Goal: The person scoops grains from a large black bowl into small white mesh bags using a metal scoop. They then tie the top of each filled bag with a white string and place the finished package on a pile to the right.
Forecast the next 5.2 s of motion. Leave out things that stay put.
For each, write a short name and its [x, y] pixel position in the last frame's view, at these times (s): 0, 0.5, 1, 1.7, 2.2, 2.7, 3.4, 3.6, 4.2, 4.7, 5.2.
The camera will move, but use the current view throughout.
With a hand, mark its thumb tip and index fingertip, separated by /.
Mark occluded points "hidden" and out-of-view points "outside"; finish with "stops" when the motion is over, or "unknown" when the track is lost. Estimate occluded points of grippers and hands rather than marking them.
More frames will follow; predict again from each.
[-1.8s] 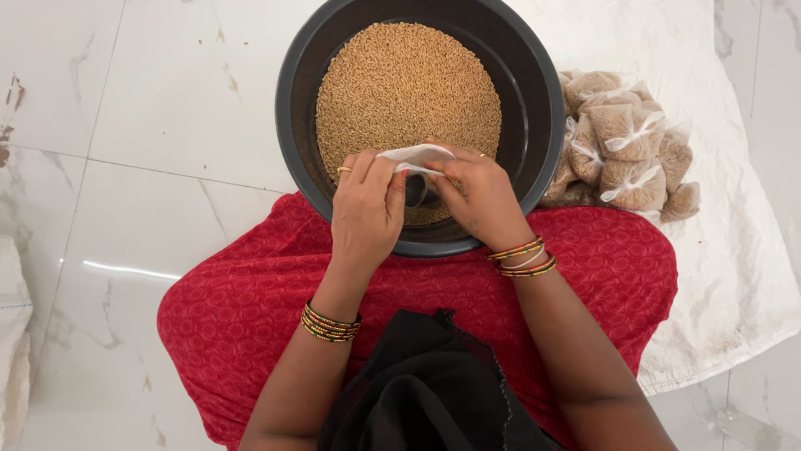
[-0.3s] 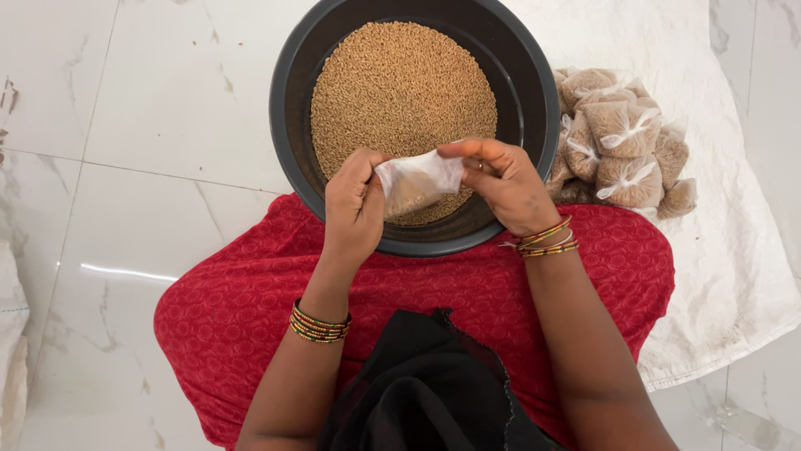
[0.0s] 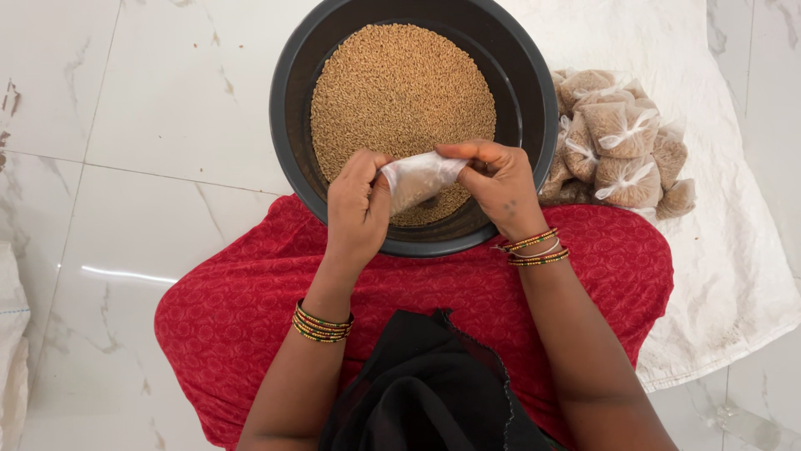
small white mesh bag: [421, 180] [426, 188] [419, 215] [411, 206] [415, 191] [423, 185] [400, 206] [413, 199] [650, 160] [659, 177] [659, 177]
small steel scoop cup: [429, 202] hidden hidden hidden hidden hidden hidden hidden [403, 191] stops
left hand: [384, 174]/[388, 167] [390, 175]/[382, 175] [421, 189]/[417, 180] [411, 171]/[412, 163] [414, 192]/[408, 172] [437, 199]/[423, 172] [390, 174]/[386, 178] [394, 168]/[388, 170] [410, 176]/[405, 164] [403, 175]/[395, 162] [403, 175]/[395, 166]
right hand: [457, 170]/[441, 150] [462, 157]/[464, 166] [426, 205]/[442, 207] [425, 191]/[425, 175] [429, 191]/[429, 191] [448, 176]/[433, 177] [435, 220]/[443, 218] [441, 199]/[446, 200] [678, 144]/[674, 140] [510, 209]/[517, 196] [450, 220]/[448, 194]

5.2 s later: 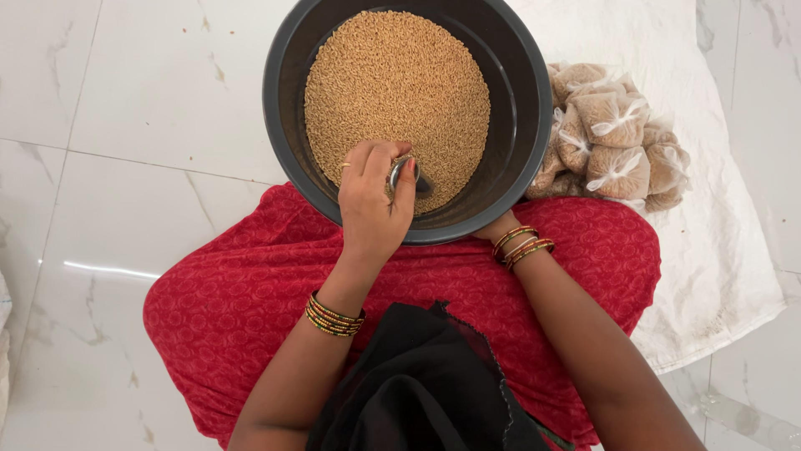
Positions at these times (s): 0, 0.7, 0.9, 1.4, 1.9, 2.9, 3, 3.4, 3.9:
small white mesh bag: hidden hidden hidden hidden [487, 245] [518, 217] [479, 205] [399, 153] [390, 167]
left hand: [408, 162]/[402, 153] [410, 166]/[406, 155] [410, 165]/[406, 154] [409, 165]/[404, 152] [418, 172]/[409, 155] [465, 241]/[461, 172] [464, 243]/[467, 179] [398, 157]/[402, 150] [385, 156]/[397, 152]
right hand: [448, 212]/[446, 185] [447, 199]/[445, 179] [452, 220]/[441, 202] [434, 216]/[428, 199] [511, 249]/[495, 230] [526, 206]/[520, 196] [491, 199]/[480, 191] [485, 136]/[472, 147] [432, 185]/[446, 173]

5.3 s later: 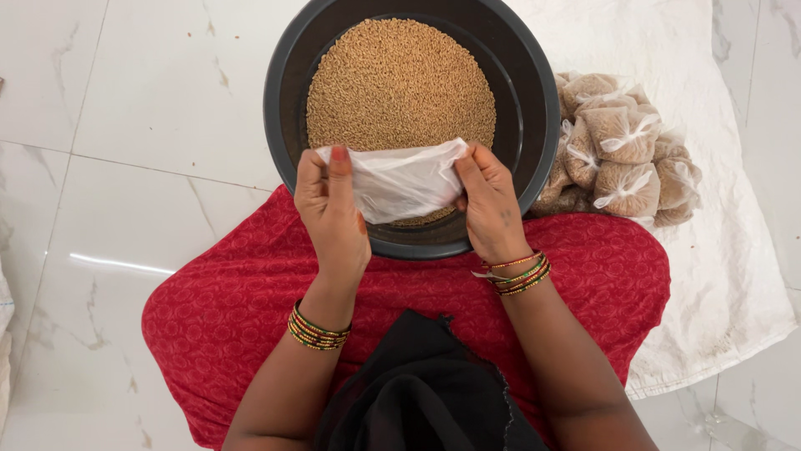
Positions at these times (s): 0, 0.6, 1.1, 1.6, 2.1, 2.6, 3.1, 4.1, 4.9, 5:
small white mesh bag: [400, 182] [400, 185] [398, 171] [397, 130] [371, 127] [363, 136] [384, 151] [384, 146] [412, 189] [411, 173]
small steel scoop cup: [401, 175] [401, 175] [401, 175] [401, 175] [401, 175] [405, 196] [412, 193] [430, 182] [404, 176] [418, 160]
left hand: [338, 152]/[345, 174] [343, 150]/[349, 177] [331, 143]/[326, 154] [446, 204]/[435, 176] [392, 178]/[384, 171] [350, 160]/[350, 159] [358, 164]/[362, 128] [367, 160]/[356, 123] [390, 179]/[393, 141] [386, 174]/[383, 134]
right hand: [462, 154]/[447, 164] [442, 175]/[446, 158] [424, 205]/[446, 130] [436, 168]/[463, 122] [447, 164]/[448, 139] [415, 193]/[408, 152] [433, 166]/[442, 165] [452, 205]/[449, 191] [424, 174]/[389, 144] [437, 164]/[408, 129]

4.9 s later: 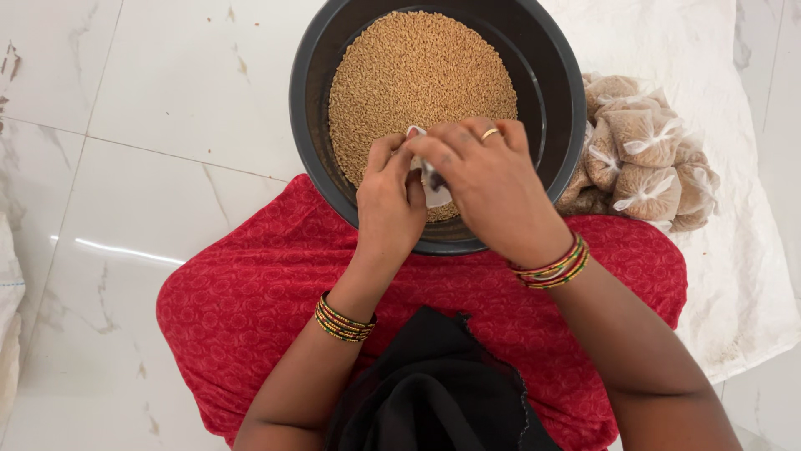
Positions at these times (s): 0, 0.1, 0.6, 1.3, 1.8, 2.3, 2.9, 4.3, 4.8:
small white mesh bag: [432, 185] [432, 169] [425, 158] [416, 147] [416, 162] [424, 160] [442, 174] [470, 191] [453, 188]
small steel scoop cup: [437, 172] [451, 155] [450, 172] [449, 191] [441, 156] [467, 140] hidden hidden [472, 217]
left hand: [410, 174]/[416, 136] [407, 169]/[406, 128] [404, 165]/[390, 122] [399, 164]/[377, 118] [402, 169]/[395, 123] [399, 170]/[393, 122] [418, 188]/[439, 175] [421, 193]/[457, 158] [413, 175]/[417, 172]
right hand: [448, 171]/[415, 138] [461, 160]/[434, 123] [429, 165]/[430, 156] [468, 212]/[467, 201] [446, 175]/[441, 127] [471, 165]/[467, 118] [445, 176]/[439, 160] [517, 150]/[503, 167] [506, 167]/[496, 166]

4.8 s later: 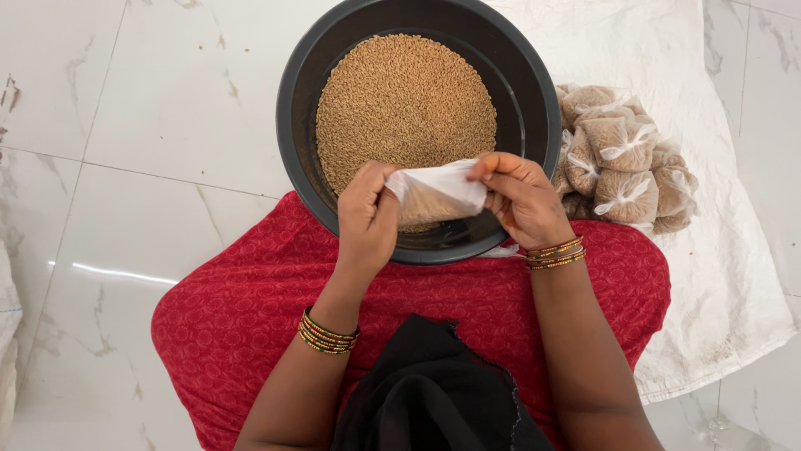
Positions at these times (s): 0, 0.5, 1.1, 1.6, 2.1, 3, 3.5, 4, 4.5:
small white mesh bag: [436, 194] [427, 189] [444, 185] [444, 206] [426, 210] [432, 202] [431, 189] [421, 189] [563, 115]
left hand: [395, 184]/[399, 180] [383, 177]/[385, 168] [438, 213]/[432, 208] [431, 196]/[426, 188] [418, 186]/[415, 183] [419, 204]/[417, 186] [433, 194]/[427, 183] [395, 177]/[393, 178] [423, 182]/[418, 166]
right hand: [487, 171]/[477, 171] [466, 177]/[460, 172] [470, 161]/[467, 169] [436, 220]/[454, 208] [431, 207]/[439, 197] [436, 204]/[435, 211] [448, 190]/[437, 191] [451, 198]/[459, 196] [644, 125]/[633, 127]

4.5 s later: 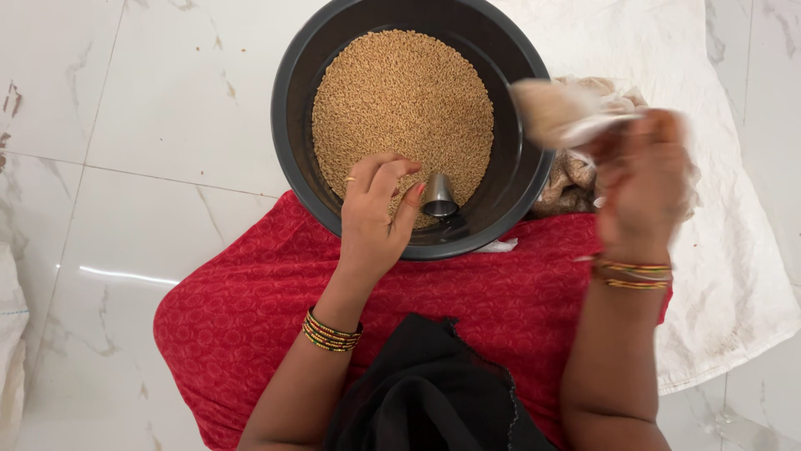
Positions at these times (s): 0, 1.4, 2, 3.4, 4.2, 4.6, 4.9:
small white mesh bag: [561, 113] [677, 183] stops
small white mesh bag: [497, 246] [522, 252] [463, 185] [389, 163] [424, 172] stops
left hand: [420, 185]/[414, 169] [427, 189]/[418, 177] [435, 207]/[429, 196] [398, 184]/[387, 178] [398, 193]/[399, 192] [395, 184]/[396, 154] [401, 201]/[402, 143]
right hand: [643, 120]/[632, 122] [570, 242]/[560, 253] [475, 233]/[482, 161] [412, 200]/[414, 156] [459, 151]/[462, 139] [424, 191]/[443, 160] [427, 184]/[440, 186]

